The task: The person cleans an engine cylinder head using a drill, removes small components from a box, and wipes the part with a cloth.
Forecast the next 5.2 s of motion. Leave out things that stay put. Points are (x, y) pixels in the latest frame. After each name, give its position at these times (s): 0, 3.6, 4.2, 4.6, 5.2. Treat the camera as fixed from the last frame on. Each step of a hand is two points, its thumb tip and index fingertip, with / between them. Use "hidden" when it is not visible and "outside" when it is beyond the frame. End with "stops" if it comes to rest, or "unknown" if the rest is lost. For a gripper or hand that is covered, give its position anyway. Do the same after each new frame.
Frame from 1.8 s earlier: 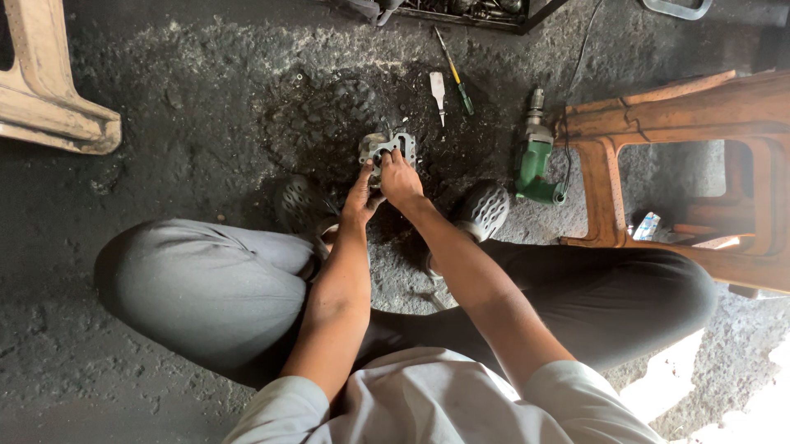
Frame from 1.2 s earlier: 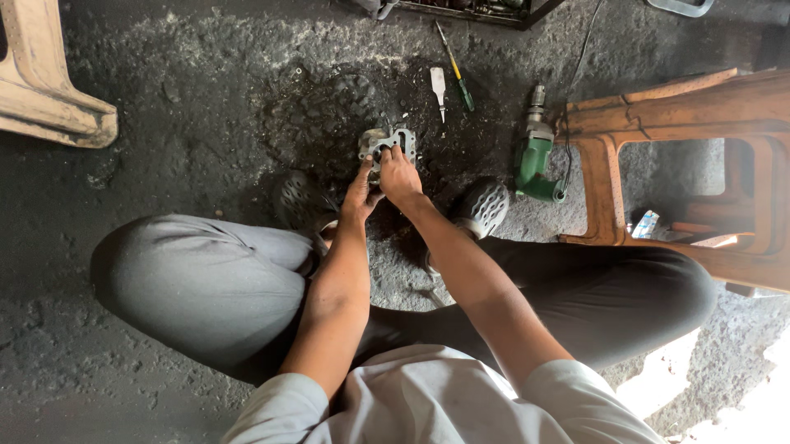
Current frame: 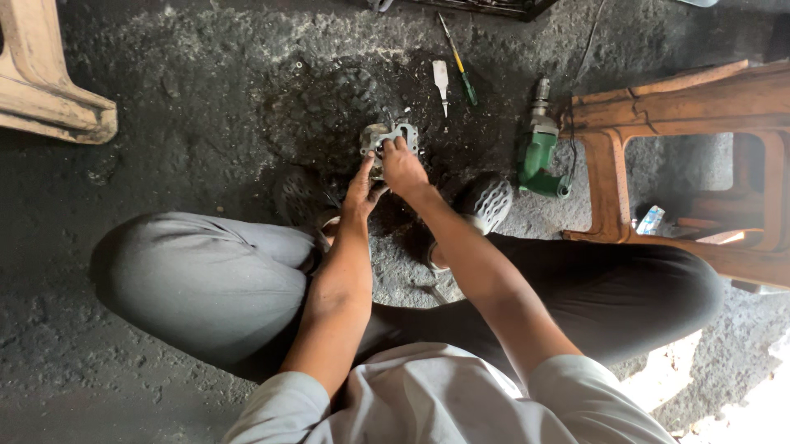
dark grey cloth: (380, 4) outside outside hidden hidden
left hand: (370, 157)/(375, 160) outside outside (360, 7)/outside (381, 30)/outside
right hand: (389, 161)/(389, 149) (390, 172)/(388, 165) (367, 157)/(370, 160) (370, 157)/(374, 157) (365, 162)/(367, 159)

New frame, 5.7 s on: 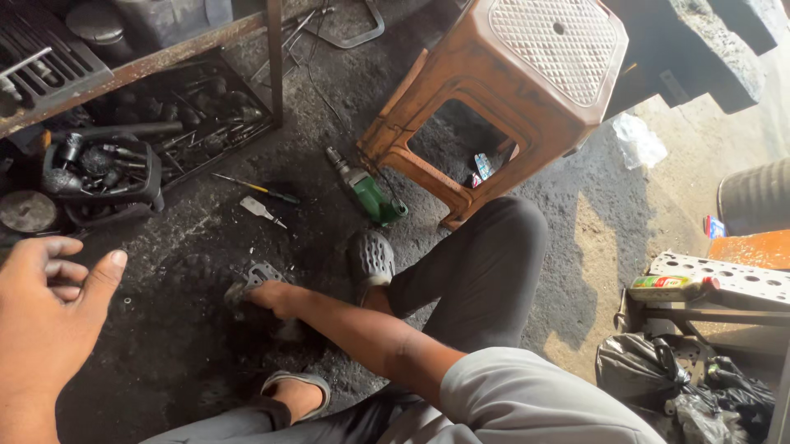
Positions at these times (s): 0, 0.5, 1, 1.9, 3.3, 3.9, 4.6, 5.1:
dark grey cloth: hidden hidden (85, 252) (101, 234) (255, 281) (269, 358) (253, 307) (235, 306)
left hand: (121, 260)/(72, 255) (115, 269)/(68, 264) (100, 275)/(50, 278) (124, 268)/(74, 264) (265, 313)/(244, 254) (276, 317)/(244, 303) (236, 336)/(198, 277) (215, 331)/(172, 284)
right hand: (244, 301)/(241, 304) (265, 325)/(264, 305) (267, 312)/(269, 311) (271, 312)/(272, 309) (294, 309)/(259, 265) (306, 350)/(309, 326) (298, 309)/(294, 284) (293, 299)/(285, 276)

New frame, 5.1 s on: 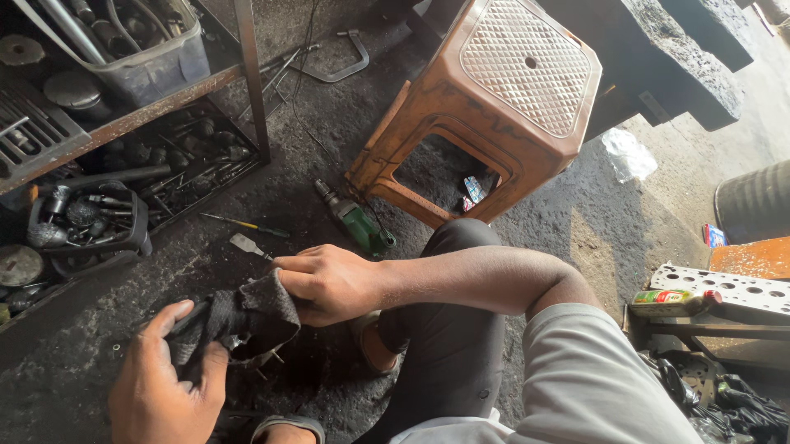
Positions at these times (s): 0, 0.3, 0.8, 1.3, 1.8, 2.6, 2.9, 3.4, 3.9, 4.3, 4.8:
dark grey cloth: (237, 321) (233, 325) (221, 323) (152, 331) (169, 295) (265, 325) (230, 330) (38, 268) (90, 295) (90, 295) hidden
small metal engine valve: hidden hidden hidden (88, 338) (101, 336) (225, 323) hidden hidden hidden hidden hidden
left hand: (219, 345)/(175, 303) (215, 341)/(175, 307) (177, 340)/(155, 325) (125, 342)/(115, 348) (129, 341)/(112, 333) (228, 330)/(208, 322) (180, 332)/(158, 340) outside (166, 379)/(129, 346) (179, 379)/(140, 350) (157, 363)/(113, 351)
right hand: (290, 310)/(280, 288) (288, 307)/(275, 282) (293, 306)/(282, 301) (303, 316)/(290, 302) (303, 320)/(289, 307) (299, 329)/(250, 281) (294, 315)/(273, 299) (313, 322)/(289, 309) (353, 308)/(332, 297) (364, 305)/(349, 293) (287, 327)/(282, 316)

